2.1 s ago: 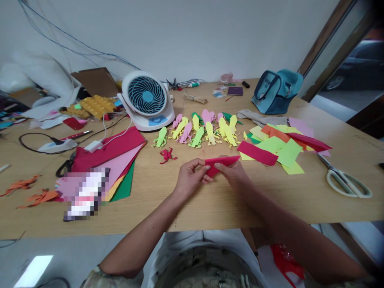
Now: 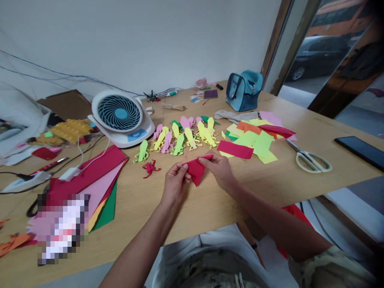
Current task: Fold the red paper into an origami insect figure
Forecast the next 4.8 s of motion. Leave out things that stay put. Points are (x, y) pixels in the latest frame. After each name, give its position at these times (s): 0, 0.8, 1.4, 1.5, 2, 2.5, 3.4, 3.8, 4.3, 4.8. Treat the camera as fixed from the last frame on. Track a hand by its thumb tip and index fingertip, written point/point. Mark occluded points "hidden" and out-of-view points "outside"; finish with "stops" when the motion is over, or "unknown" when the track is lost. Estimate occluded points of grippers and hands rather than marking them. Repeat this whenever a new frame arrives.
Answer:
red origami paper: (197, 169) (197, 168) (195, 169) (195, 169) (196, 189) (199, 190) stops
left hand: (191, 165)/(187, 168) (190, 165)/(187, 168) (189, 164)/(186, 168) (188, 164)/(185, 168) (192, 180)/(193, 178) (191, 186)/(197, 181) (203, 210)/(200, 185) (204, 215)/(201, 186) (204, 216)/(199, 185) (203, 219)/(198, 188)
right hand: (199, 159)/(199, 160) (201, 157)/(200, 158) (206, 153)/(204, 157) (209, 151)/(206, 153) (203, 176)/(195, 177) (207, 185)/(196, 187) (224, 204)/(207, 200) (217, 192)/(206, 192) (189, 170)/(182, 169) (184, 170)/(180, 165)

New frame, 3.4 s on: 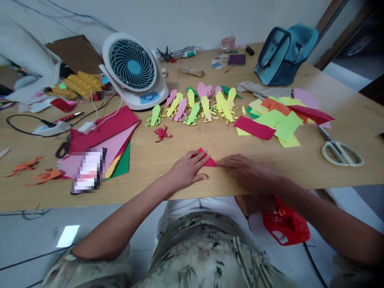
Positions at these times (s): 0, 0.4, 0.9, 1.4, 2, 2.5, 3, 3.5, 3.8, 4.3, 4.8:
left hand: (208, 179)/(209, 157) (209, 183)/(210, 157) (209, 184)/(208, 157) (208, 186)/(207, 159) (201, 192)/(201, 166) (203, 192)/(200, 166) (207, 192)/(203, 165) (207, 192)/(204, 166) (206, 190)/(204, 167) (205, 191)/(204, 166) (205, 191)/(199, 163)
right hand: (231, 177)/(215, 171) (226, 165)/(214, 163) (200, 141)/(192, 139) (194, 140)/(190, 135) (195, 139)/(191, 133) (198, 150)/(192, 140) (207, 156)/(199, 154) (210, 166)/(201, 155) (215, 175)/(206, 160) (223, 186)/(214, 165) (216, 187)/(208, 167)

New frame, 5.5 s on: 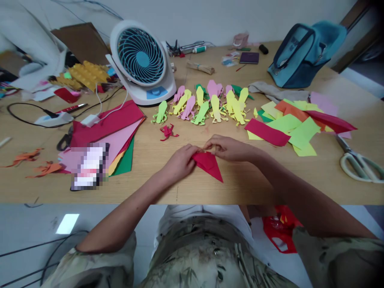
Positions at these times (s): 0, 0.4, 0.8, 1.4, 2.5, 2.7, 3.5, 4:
red origami paper: (208, 164) (207, 170) (204, 169) (210, 176) stops
left hand: (193, 159)/(203, 154) (191, 159)/(202, 158) (186, 159)/(198, 161) (209, 175)/(207, 169) (207, 170)/(210, 169) (208, 170)/(210, 168) (204, 170)/(204, 169) (200, 167)/(198, 168)
right hand: (214, 152)/(205, 151) (211, 162)/(207, 159) (213, 165)/(212, 163) (213, 166)/(214, 166) (219, 170)/(217, 171) (219, 169)/(220, 168) (217, 169)/(219, 168) (215, 172)/(213, 168)

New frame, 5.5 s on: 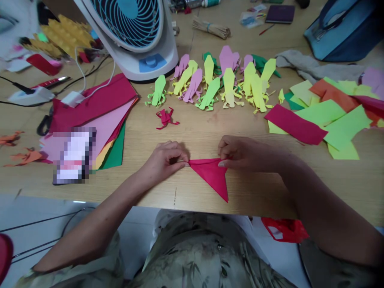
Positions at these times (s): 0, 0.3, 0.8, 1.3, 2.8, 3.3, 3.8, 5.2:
red origami paper: (213, 174) (214, 173) (214, 172) (216, 171) (214, 171) (216, 172) (216, 171) (217, 163)
left hand: (190, 163)/(187, 164) (190, 162)/(188, 163) (191, 160)/(189, 162) (192, 159)/(189, 159) (187, 155)/(187, 155) (217, 203)/(223, 171) (216, 204)/(225, 170) (214, 207)/(216, 174)
right hand: (221, 165)/(228, 166) (223, 162)/(229, 163) (225, 161)/(231, 161) (226, 160)/(231, 162) (225, 157)/(219, 161) (225, 158)/(220, 159) (227, 158)/(220, 159) (211, 205)/(209, 173)

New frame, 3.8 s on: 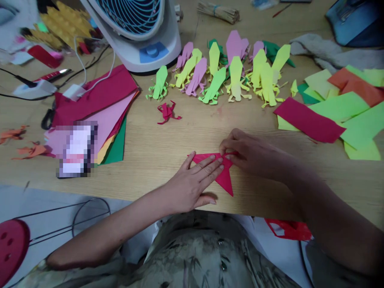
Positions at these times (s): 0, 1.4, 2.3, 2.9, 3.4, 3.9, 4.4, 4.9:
red origami paper: (218, 169) (220, 161) (222, 167) (219, 166) (218, 165) (218, 164) (228, 153) (222, 118)
left hand: (218, 203)/(227, 168) (215, 206)/(219, 172) (217, 201)/(226, 168) (208, 199)/(211, 162) (204, 188)/(206, 160) (209, 159)/(207, 150) (223, 158)/(218, 152) (228, 122)/(222, 113)
right hand: (230, 156)/(223, 156) (212, 204)/(210, 171) (230, 180)/(229, 158) (226, 185)/(225, 161) (227, 180)/(232, 156) (227, 181)/(231, 156) (249, 172)/(259, 140) (230, 112)/(226, 105)

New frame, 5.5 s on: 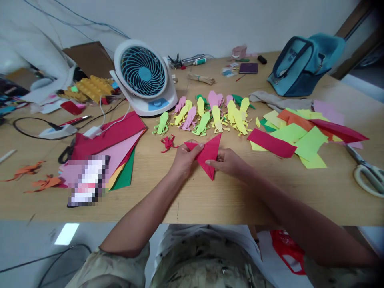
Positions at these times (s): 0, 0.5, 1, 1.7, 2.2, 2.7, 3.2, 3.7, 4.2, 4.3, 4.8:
red origami paper: (208, 154) (203, 151) (206, 140) (211, 142) (213, 149) (213, 153) (214, 154) (204, 148) (207, 151) (208, 151) (211, 170)
left hand: (207, 145)/(200, 149) (201, 139)/(194, 145) (211, 148)/(204, 151) (213, 151)/(206, 153) (211, 161)/(214, 155) (211, 146)/(211, 154) (212, 154)/(214, 150) (210, 153)/(207, 145) unknown
right hand: (205, 164)/(207, 166) (202, 168)/(207, 171) (205, 163)/(207, 166) (201, 170)/(209, 173) (224, 144)/(222, 136) (221, 147)/(219, 142) (222, 145)/(220, 138) (207, 166)/(201, 152) (218, 156)/(208, 150) (222, 153)/(215, 145) (219, 181)/(216, 170)

